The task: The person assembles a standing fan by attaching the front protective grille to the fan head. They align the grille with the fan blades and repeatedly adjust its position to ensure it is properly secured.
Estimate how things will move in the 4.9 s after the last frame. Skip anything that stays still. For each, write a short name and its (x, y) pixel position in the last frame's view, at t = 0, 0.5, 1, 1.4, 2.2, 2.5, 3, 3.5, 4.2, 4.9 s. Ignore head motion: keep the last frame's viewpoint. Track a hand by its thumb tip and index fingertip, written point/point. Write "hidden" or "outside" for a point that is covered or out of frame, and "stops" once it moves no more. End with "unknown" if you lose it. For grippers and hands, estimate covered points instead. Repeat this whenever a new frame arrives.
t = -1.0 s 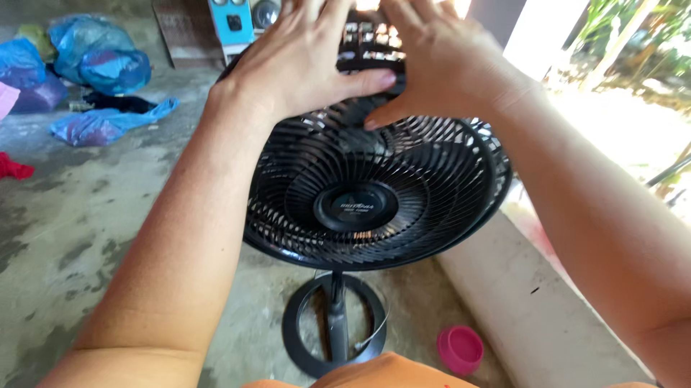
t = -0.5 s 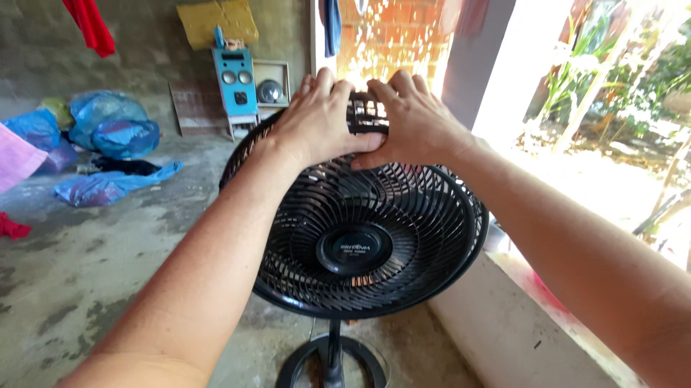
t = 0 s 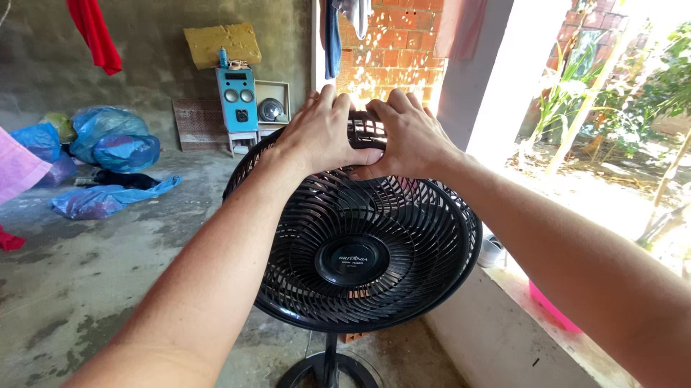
black round fan grille: (352, 228) (352, 227) (355, 228) (361, 231) (357, 230) (340, 224) (314, 237) (297, 241) stops
left hand: (377, 163)/(345, 99) (373, 161)/(345, 101) (376, 166)/(332, 110) (365, 174)/(332, 102) (328, 153)/(304, 107) (177, 164)/(183, 143) (255, 269)/(229, 213) (263, 267)/(233, 219) (257, 272)/(235, 221) (261, 264)/(238, 212)
right hand: (354, 181)/(374, 107) (354, 183)/(375, 104) (355, 182)/(379, 113) (374, 192)/(397, 96) (425, 198)/(461, 148) (403, 165)/(415, 120) (225, 241)/(226, 214) (235, 257)/(213, 179) (245, 258)/(221, 193) (243, 260)/(224, 197)

